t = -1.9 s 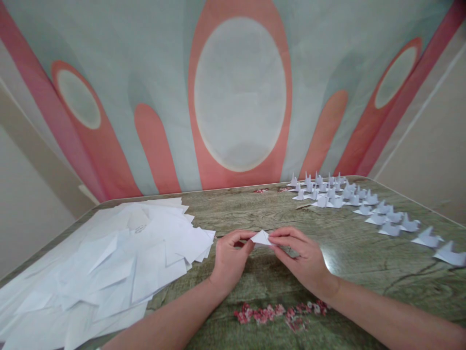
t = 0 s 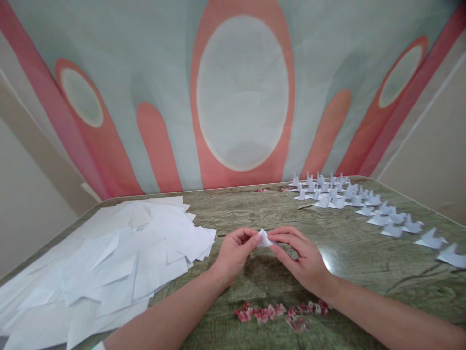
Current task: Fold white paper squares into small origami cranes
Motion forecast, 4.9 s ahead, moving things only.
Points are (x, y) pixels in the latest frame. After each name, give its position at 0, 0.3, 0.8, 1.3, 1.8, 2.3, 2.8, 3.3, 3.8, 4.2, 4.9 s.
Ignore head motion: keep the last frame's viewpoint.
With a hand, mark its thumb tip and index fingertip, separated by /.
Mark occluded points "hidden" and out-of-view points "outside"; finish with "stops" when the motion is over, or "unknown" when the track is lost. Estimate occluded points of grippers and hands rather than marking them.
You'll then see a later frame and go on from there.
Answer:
partly folded white origami paper: (264, 239) (263, 238) (263, 242) (265, 243) (266, 242) (265, 243) (269, 248) (269, 245) (262, 240) (260, 239) (265, 237)
left hand: (262, 237)/(261, 240) (262, 238)/(258, 238) (260, 237)/(261, 237) (259, 235)/(260, 240) (259, 235)/(259, 241) (258, 235)/(259, 241) (265, 242)/(266, 244) (270, 256)/(270, 235) (265, 249)/(264, 231) (266, 247)/(262, 229) (262, 245)/(265, 228)
right hand: (275, 248)/(268, 241) (276, 244)/(271, 239) (274, 247)/(269, 242) (276, 241)/(271, 240) (276, 238)/(272, 243) (277, 237)/(272, 245) (279, 246)/(270, 243) (280, 244)/(274, 243) (274, 247)/(267, 242) (273, 249)/(268, 244) (279, 241)/(272, 240)

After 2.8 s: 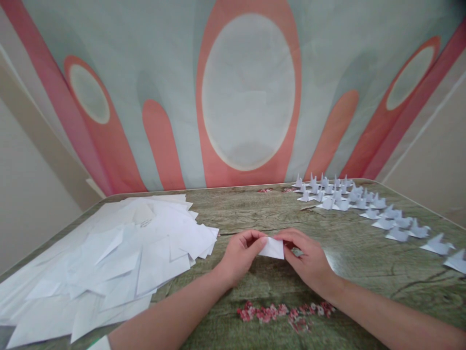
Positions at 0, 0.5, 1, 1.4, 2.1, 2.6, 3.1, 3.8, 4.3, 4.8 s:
partly folded white origami paper: (272, 248) (272, 245) (265, 240) (263, 239) (268, 237) (270, 238) (269, 234) (272, 240) (276, 247) (273, 243)
left hand: (269, 242)/(269, 243) (274, 255)/(274, 234) (268, 249)/(267, 231) (269, 247)/(266, 229) (266, 244)/(269, 228) (266, 239)/(269, 228) (264, 235)/(268, 224) (267, 241)/(269, 227) (275, 252)/(273, 237) (271, 246)/(268, 237)
right hand: (283, 246)/(274, 242) (283, 244)/(277, 243) (278, 247)/(271, 241) (277, 249)/(272, 244) (282, 241)/(276, 240) (285, 239)/(278, 237) (282, 241)/(274, 236) (279, 240)/(274, 233) (281, 236)/(275, 236) (281, 248)/(272, 233)

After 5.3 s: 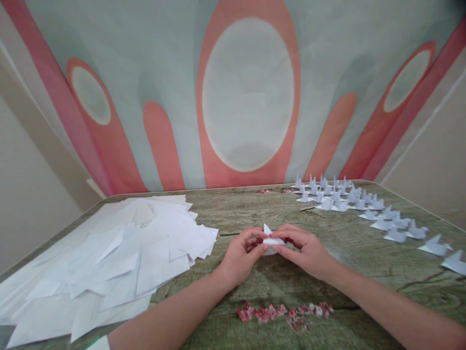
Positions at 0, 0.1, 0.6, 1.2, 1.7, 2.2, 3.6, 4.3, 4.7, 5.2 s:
left hand: (269, 247)/(267, 240) (269, 247)/(266, 239) (270, 246)/(267, 241) (270, 246)/(275, 237) (267, 241)/(273, 237) (265, 240)/(270, 236) (264, 239)/(266, 235) (264, 240)/(267, 237) (264, 239)/(267, 236) (266, 242)/(272, 242)
right hand: (277, 249)/(269, 240) (277, 252)/(268, 239) (278, 247)/(268, 239) (276, 246)/(268, 243) (276, 247)/(269, 247) (277, 243)/(273, 247) (283, 248)/(278, 240) (286, 248)/(276, 247) (281, 250)/(273, 247) (279, 244)/(279, 240)

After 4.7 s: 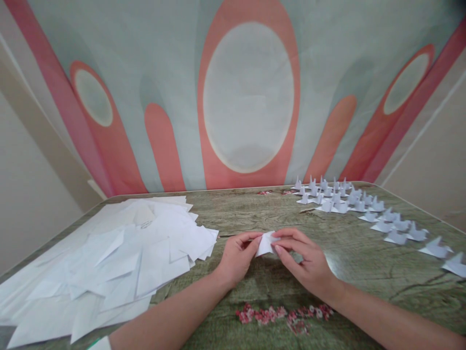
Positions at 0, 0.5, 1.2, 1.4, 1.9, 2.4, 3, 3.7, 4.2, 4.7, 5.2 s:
left hand: (264, 240)/(268, 238) (266, 244)/(273, 244) (267, 243)/(272, 244) (267, 244)/(274, 244) (269, 246)/(271, 244) (265, 242)/(267, 242) (262, 243)/(265, 241) (264, 246)/(266, 241) (265, 246)/(266, 239) (265, 245)/(264, 237) (270, 250)/(264, 237)
right hand: (281, 251)/(273, 249) (279, 245)/(279, 242) (278, 245)/(277, 244) (278, 244)/(277, 245) (278, 246)/(275, 245) (278, 248)/(271, 242) (275, 252)/(270, 241) (271, 254)/(265, 246) (273, 249)/(269, 253) (270, 252)/(271, 243) (269, 255)/(261, 238)

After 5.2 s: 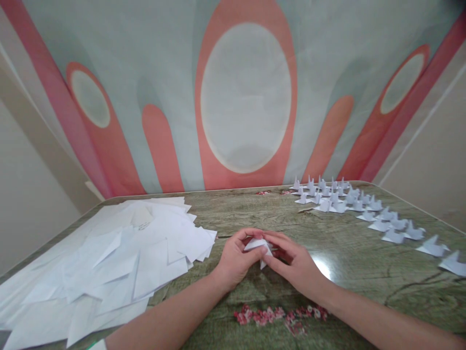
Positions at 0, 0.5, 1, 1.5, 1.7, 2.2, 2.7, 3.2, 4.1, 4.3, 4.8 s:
left hand: (268, 251)/(261, 237) (267, 250)/(264, 240) (258, 240)/(257, 240) (259, 238)/(256, 236) (258, 236)/(255, 234) (263, 245)/(260, 235) (256, 249)/(262, 236) (259, 246)/(265, 234) (261, 252)/(266, 240) (262, 253)/(267, 241) (272, 260)/(271, 244)
right hand: (267, 256)/(259, 238) (269, 253)/(261, 242) (272, 245)/(263, 241) (272, 246)/(263, 242) (272, 245)/(263, 245) (274, 244)/(268, 248) (274, 243)/(269, 249) (276, 240)/(272, 248) (275, 242)/(272, 250) (275, 241)/(270, 248) (277, 239)/(269, 241)

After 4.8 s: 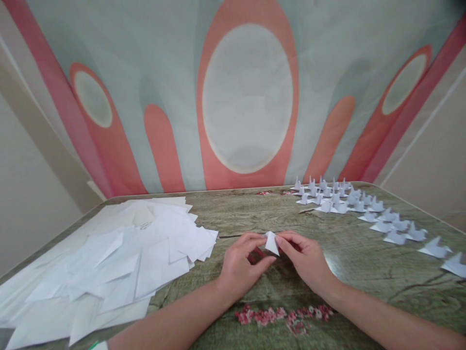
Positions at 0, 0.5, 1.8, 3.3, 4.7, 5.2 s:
partly folded white origami paper: (271, 243) (268, 250) (268, 252) (269, 256) (270, 251) (269, 248)
left hand: (274, 260)/(273, 244) (267, 249)/(265, 248) (267, 249)/(267, 248) (268, 250)/(271, 251) (267, 248)/(268, 249) (266, 245)/(266, 248)
right hand: (279, 239)/(271, 242) (276, 248)/(270, 252) (275, 254)/(267, 251) (276, 252)/(270, 254) (270, 253)/(272, 261) (269, 255)/(275, 265)

